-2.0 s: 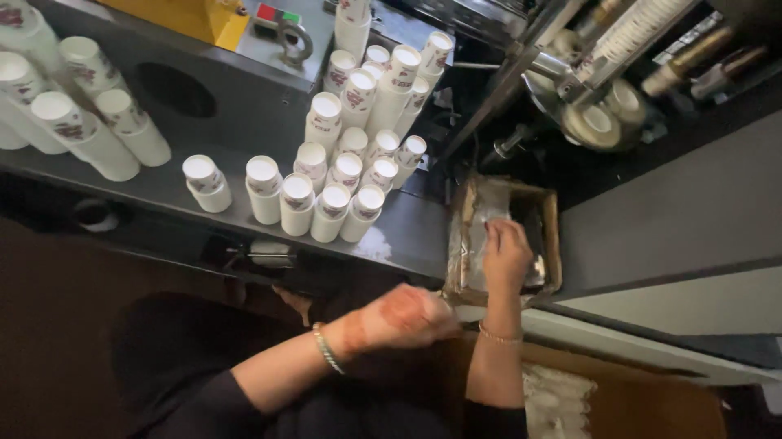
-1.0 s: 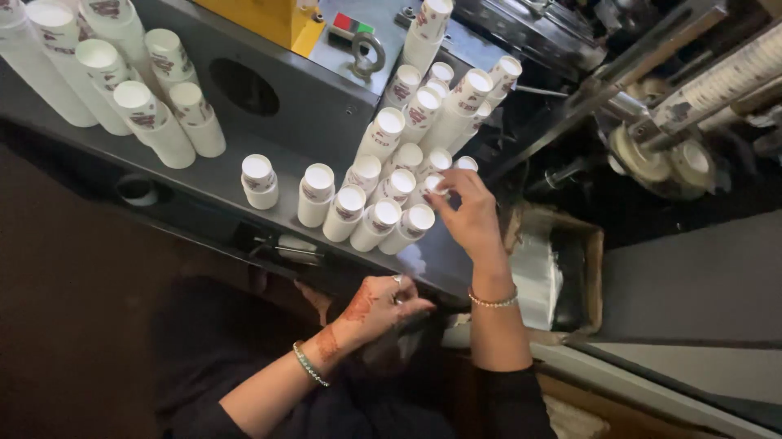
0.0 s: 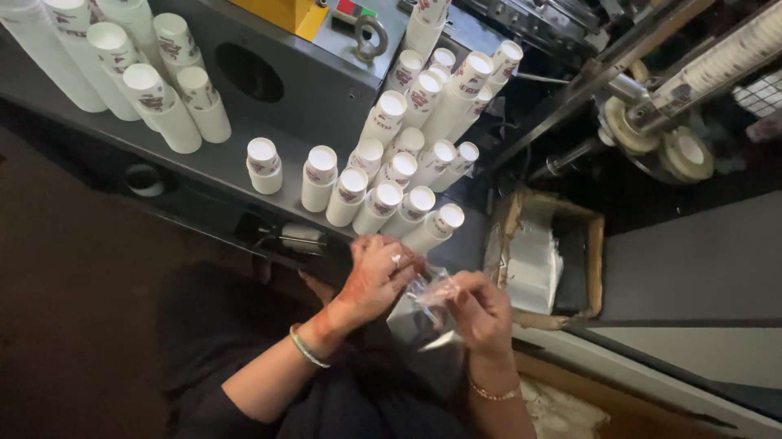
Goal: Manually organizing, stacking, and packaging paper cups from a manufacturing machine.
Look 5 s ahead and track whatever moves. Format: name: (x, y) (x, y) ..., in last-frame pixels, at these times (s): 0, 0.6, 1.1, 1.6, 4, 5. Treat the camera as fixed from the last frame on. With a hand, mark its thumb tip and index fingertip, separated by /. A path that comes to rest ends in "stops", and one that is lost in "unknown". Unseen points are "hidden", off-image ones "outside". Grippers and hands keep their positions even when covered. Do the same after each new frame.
clear plastic sleeve: (428, 299) (449, 290) (461, 245) (421, 327) hidden hidden
stack of white paper cups: (433, 229) (433, 229) (427, 257) (419, 341) hidden hidden
long stack of white paper cups: hidden hidden hidden hidden outside (440, 264)
left hand: (415, 265)/(417, 258) (441, 293)/(441, 285) (393, 261)/(394, 258) (425, 257)/(428, 253) (444, 231)/(441, 230) (401, 204)/(411, 198)
right hand: (455, 286)/(448, 291) (459, 253)/(455, 259) (430, 253)/(427, 247) (429, 280)/(426, 276) outside (484, 305)/(484, 287)

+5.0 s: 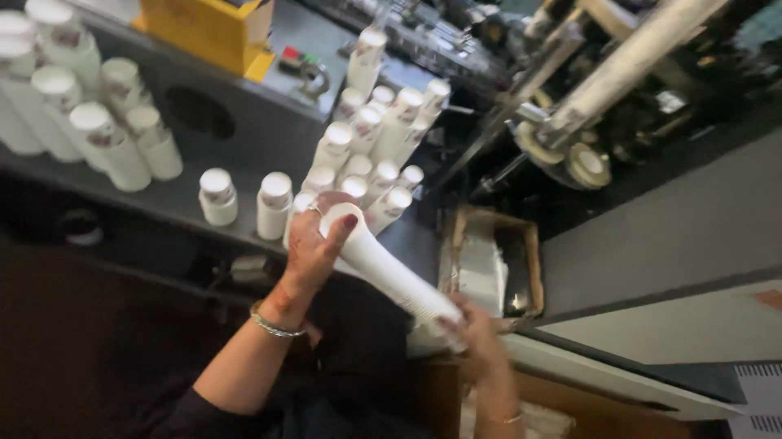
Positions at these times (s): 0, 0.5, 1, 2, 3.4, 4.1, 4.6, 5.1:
long stack of white paper cups: (393, 276) (432, 240) (426, 226) (480, 228) (397, 239) (440, 164) (434, 252) (372, 247)
short stack of white paper cups: (217, 198) (217, 198) (217, 198) (217, 198) (217, 198) (217, 198) (214, 200) (216, 229)
left hand: (350, 216)/(360, 212) (367, 281)/(359, 263) (344, 273)/(342, 276) (399, 253)/(393, 263) (364, 260)/(360, 271) (298, 260)/(297, 263) (236, 224)/(213, 205) (229, 248)/(207, 225)
right hand: (440, 314)/(439, 297) (443, 260)/(448, 218) (375, 248)/(380, 220) (415, 240)/(429, 221) (369, 252)/(385, 226) (426, 179)/(432, 164) (425, 265)/(435, 243) (349, 264)/(366, 245)

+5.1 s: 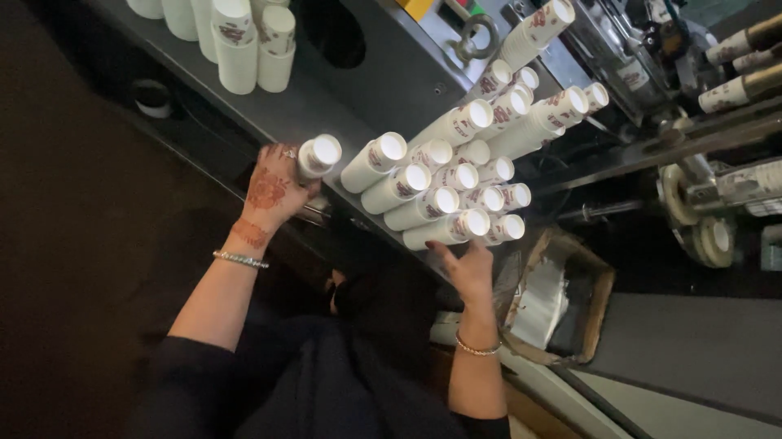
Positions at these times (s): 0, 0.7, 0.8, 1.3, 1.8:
short stack of white paper cups: (315, 159) (379, 233) (383, 237) (446, 278) (467, 272)
left hand: (318, 181)/(305, 150) (366, 254)/(367, 219) (369, 256)/(371, 220) (425, 294)/(425, 261) (427, 256)/(436, 253)
right hand: (430, 243)/(451, 230) (471, 233)/(490, 211) (479, 233)/(499, 212) (426, 290)/(446, 262) (452, 280)/(476, 263)

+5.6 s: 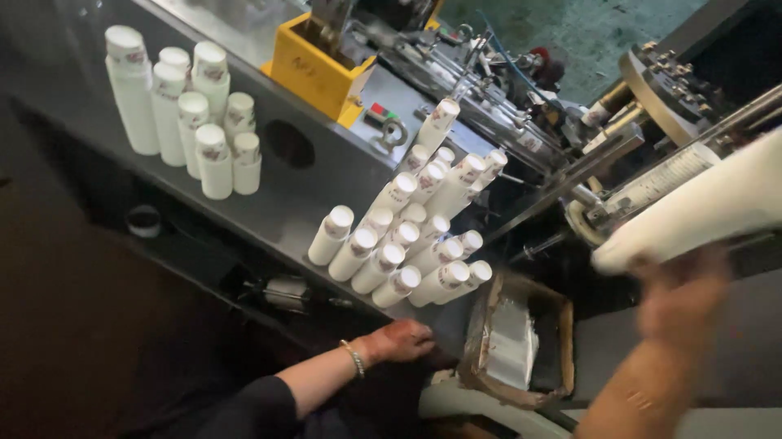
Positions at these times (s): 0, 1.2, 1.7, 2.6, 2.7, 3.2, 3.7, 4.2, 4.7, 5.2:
long stack of white paper cups: (690, 207) (483, 275) (456, 267) (466, 307) (435, 306) (426, 291) (425, 291) (443, 283) stops
stack of white paper cups: (214, 162) (214, 162) (214, 162) (214, 162) (214, 162) (214, 162) (214, 162) (214, 162) (208, 182) (251, 237)
left hand: (434, 346)/(432, 341) (397, 292)/(407, 310) (402, 295)/(399, 310) (402, 322)/(397, 323) (390, 322)/(385, 324) (395, 303)/(388, 313) (410, 308)/(406, 318) (424, 317)/(412, 321) (229, 193)/(206, 181) (275, 260)/(251, 234)
right hand: (634, 250)/(673, 219) (425, 290)/(436, 264) (410, 293)/(420, 266) (423, 324)/(431, 300) (407, 325)/(413, 305) (410, 317)/(413, 298) (413, 299)/(428, 274) (448, 324)/(467, 298) (405, 324)/(418, 304) (409, 322)/(421, 302)

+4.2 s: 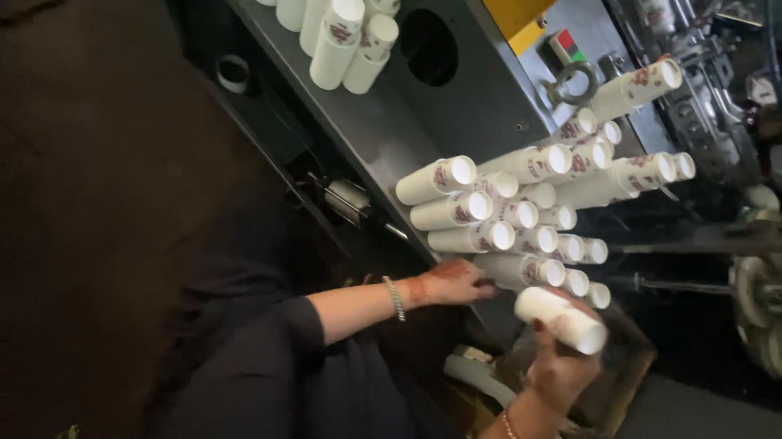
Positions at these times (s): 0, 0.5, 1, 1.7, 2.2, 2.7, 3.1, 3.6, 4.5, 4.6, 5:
stack of white paper cups: (336, 43) (343, 46) (365, 136) (507, 277) (506, 264) (494, 261) (491, 268) stops
stack of white paper cups: (370, 55) (370, 55) (370, 55) (370, 55) (370, 55) (370, 55) (370, 55) (370, 55) (417, 105) (412, 134) (491, 321)
left hand: (494, 291)/(475, 287) (340, 73)/(321, 48) (364, 169)/(348, 129) (463, 289)/(460, 271) (480, 270)/(467, 271) (478, 270)/(457, 279) (440, 308)/(441, 269) (425, 58)/(414, 16) (403, 138)/(392, 113) (400, 166)/(391, 141) (465, 327)/(474, 297)
right hand: (536, 321)/(568, 301) (465, 286)/(487, 272) (473, 288)/(493, 273) (514, 291)/(537, 267) (503, 278)/(528, 252) (541, 300)/(570, 274) (434, 311)/(449, 280) (436, 323)/(436, 305) (449, 313)/(445, 302) (454, 315)/(449, 304) (468, 331)/(481, 308)

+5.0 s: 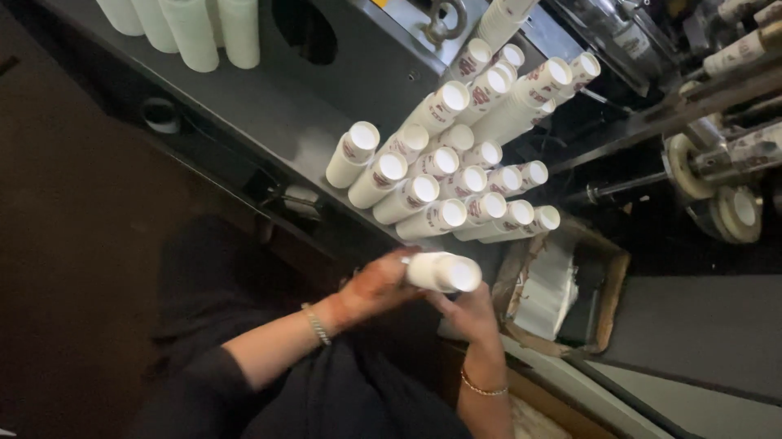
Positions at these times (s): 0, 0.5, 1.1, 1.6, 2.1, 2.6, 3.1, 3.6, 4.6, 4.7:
stack of white paper cups: (440, 272) (453, 246) (460, 244) (464, 242) (459, 238) stops
small stack of a few paper cups: hidden hidden hidden hidden (445, 292) (297, 169) (301, 129) stops
clear plastic sleeve: hidden hidden hidden hidden hidden (558, 266) (553, 285) (463, 312) (455, 330) (439, 331)
left hand: (423, 286)/(424, 253) (405, 244)/(401, 247) (444, 255)/(435, 265) (448, 254)/(440, 266) (432, 287)/(425, 281) (321, 184)/(296, 163) (342, 195)/(338, 193) (449, 268)/(447, 270) (457, 311)/(468, 306) (461, 318)/(471, 308)
right hand: (428, 288)/(434, 262) (432, 261)/(443, 246) (461, 254)/(481, 232) (459, 248)/(482, 228) (436, 307)/(448, 286) (544, 273)/(549, 266) (553, 297)/(554, 290) (501, 303)/(493, 298) (474, 310)/(480, 310) (462, 314)/(467, 313)

